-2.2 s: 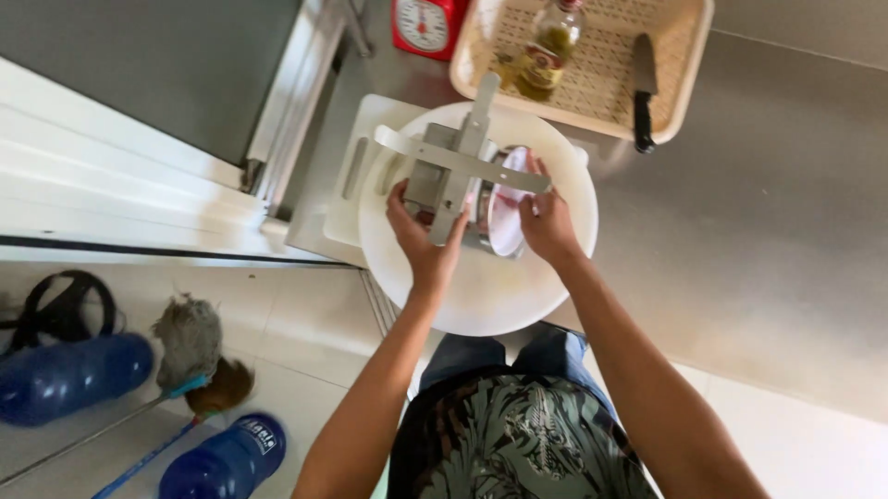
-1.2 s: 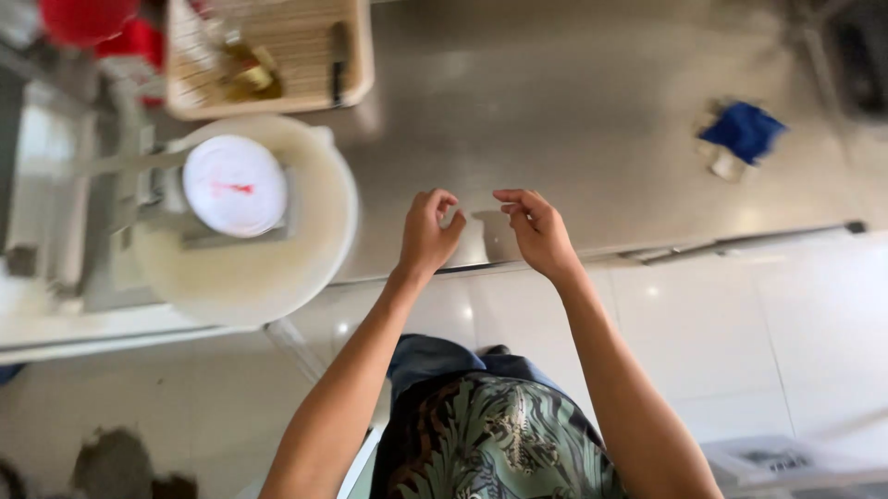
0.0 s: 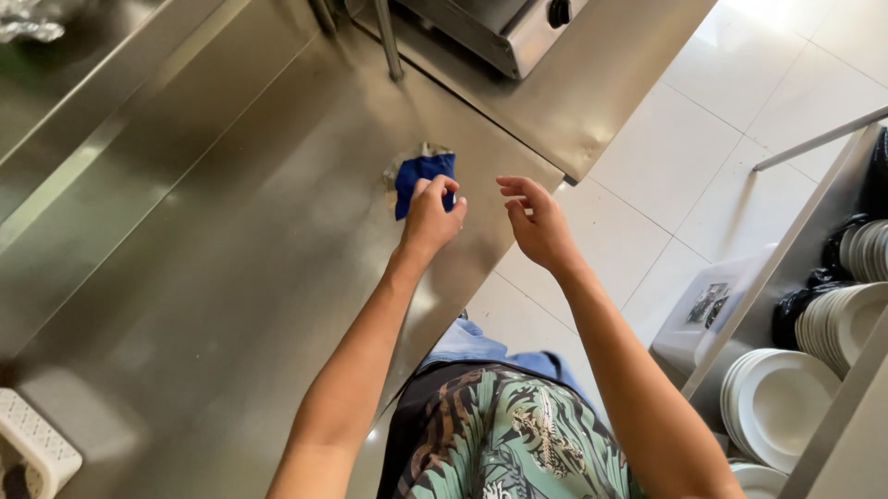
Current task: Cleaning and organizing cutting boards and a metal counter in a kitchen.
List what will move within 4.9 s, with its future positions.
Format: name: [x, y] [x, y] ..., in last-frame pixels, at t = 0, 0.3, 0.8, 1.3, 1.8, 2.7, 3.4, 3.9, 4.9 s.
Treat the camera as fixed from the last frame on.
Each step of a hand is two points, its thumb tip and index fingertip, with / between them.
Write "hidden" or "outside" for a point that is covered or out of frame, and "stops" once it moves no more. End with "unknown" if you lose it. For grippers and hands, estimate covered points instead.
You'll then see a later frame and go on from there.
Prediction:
round blue and brown cleaning cloth: [422, 180] [430, 191] [484, 179] [558, 171] [585, 169] [591, 177] [539, 203] [520, 239] [483, 281]
left hand: [464, 200]/[454, 188] [459, 223]/[435, 191] [472, 181]/[470, 183] [574, 163]/[563, 147] [580, 133]/[579, 136] [572, 138]/[573, 144] [533, 219]/[502, 197] [501, 260]/[480, 242] [485, 315]/[458, 314]
right hand: [514, 204]/[501, 180] [524, 189]/[509, 170] [518, 193]/[506, 160] [577, 176]/[602, 123] [630, 151]/[624, 148] [644, 151]/[632, 171] [573, 187]/[562, 170] [543, 217]/[530, 191] [496, 302]/[463, 289]

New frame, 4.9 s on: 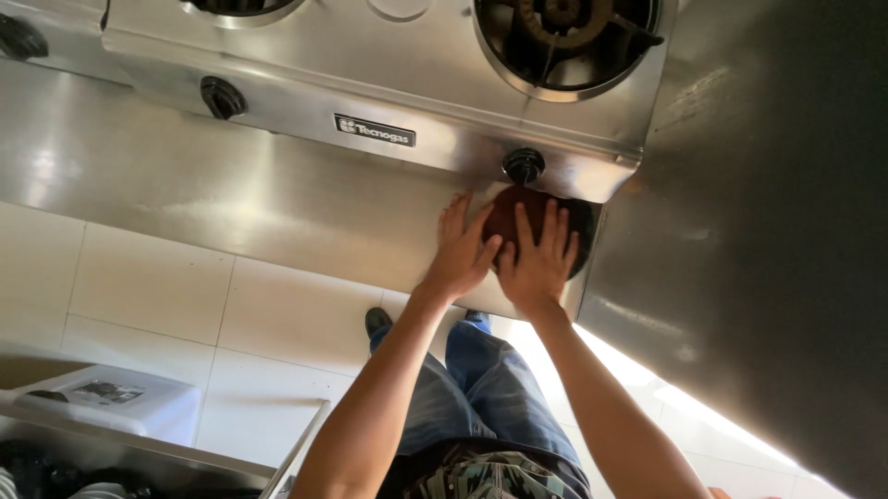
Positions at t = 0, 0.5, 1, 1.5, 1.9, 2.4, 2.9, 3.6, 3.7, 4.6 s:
round blue and brown cleaning cloth: [534, 230] [558, 199] [472, 188] [619, 232] [439, 178] [567, 180] [541, 219] [492, 206] [494, 203] [454, 206]
left hand: [496, 238]/[487, 204] [421, 189]/[406, 165] [423, 198]/[415, 171] [413, 191]/[395, 167] [396, 184]/[380, 165] [380, 184]/[362, 166] [404, 199]/[393, 174] [395, 217]/[402, 202] [396, 223]/[402, 205] [390, 216]/[394, 201]
right hand: [509, 247]/[520, 207] [518, 194]/[550, 158] [440, 203]/[448, 162] [590, 210]/[625, 191] [414, 189]/[425, 146] [535, 188]/[549, 148] [507, 228]/[526, 186] [460, 219]/[473, 174] [462, 221]/[472, 173] [435, 246]/[419, 189]

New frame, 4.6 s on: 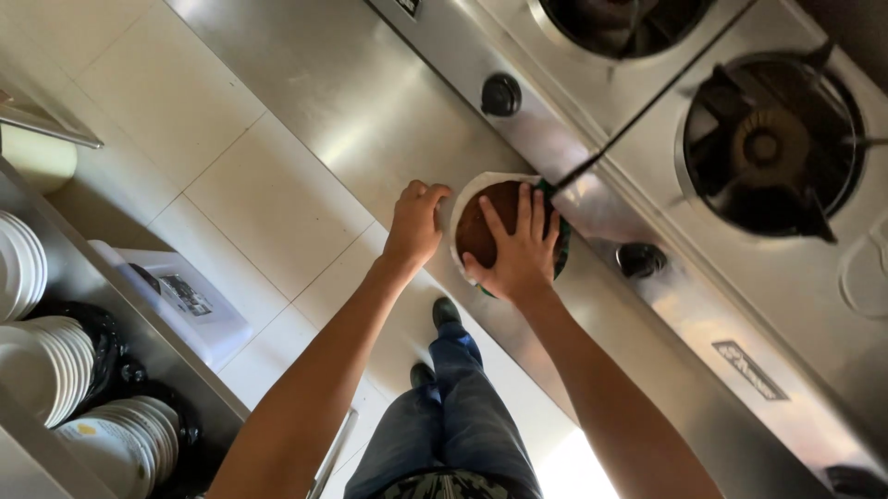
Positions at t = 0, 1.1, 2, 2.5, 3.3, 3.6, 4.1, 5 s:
round blue and brown cleaning cloth: [508, 230] [462, 225] [420, 124] [387, 52] [372, 29] [371, 43] [431, 21] [432, 23]
left hand: [439, 206]/[452, 195] [393, 217]/[400, 201] [351, 119]/[358, 94] [335, 42]/outside [317, 1]/outside [318, 4]/outside outside outside
right hand: [468, 258]/[484, 197] [414, 256]/[432, 197] [370, 151]/[388, 88] [347, 42]/outside [334, 8]/outside [338, 17]/outside outside outside

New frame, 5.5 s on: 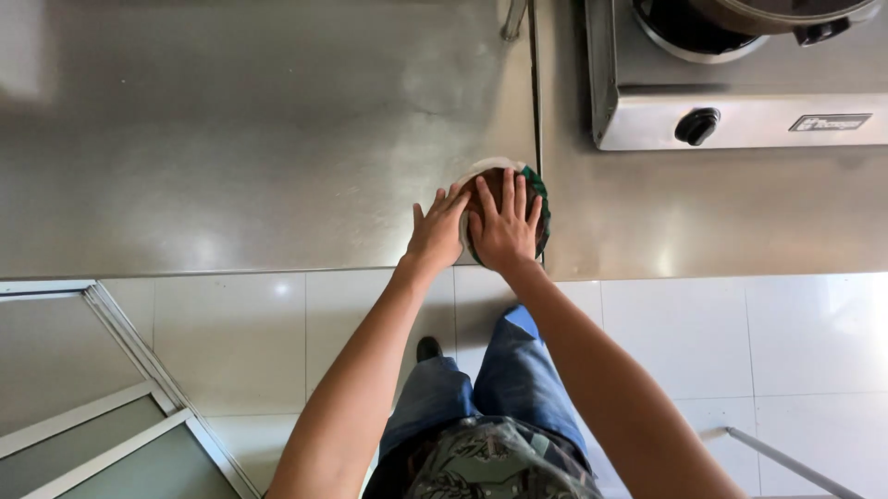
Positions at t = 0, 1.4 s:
round blue and brown cleaning cloth: [501, 212] [445, 218]
left hand: [450, 228]/[468, 191] [448, 229]/[440, 187]
right hand: [475, 214]/[482, 176] [437, 255]/[453, 190]

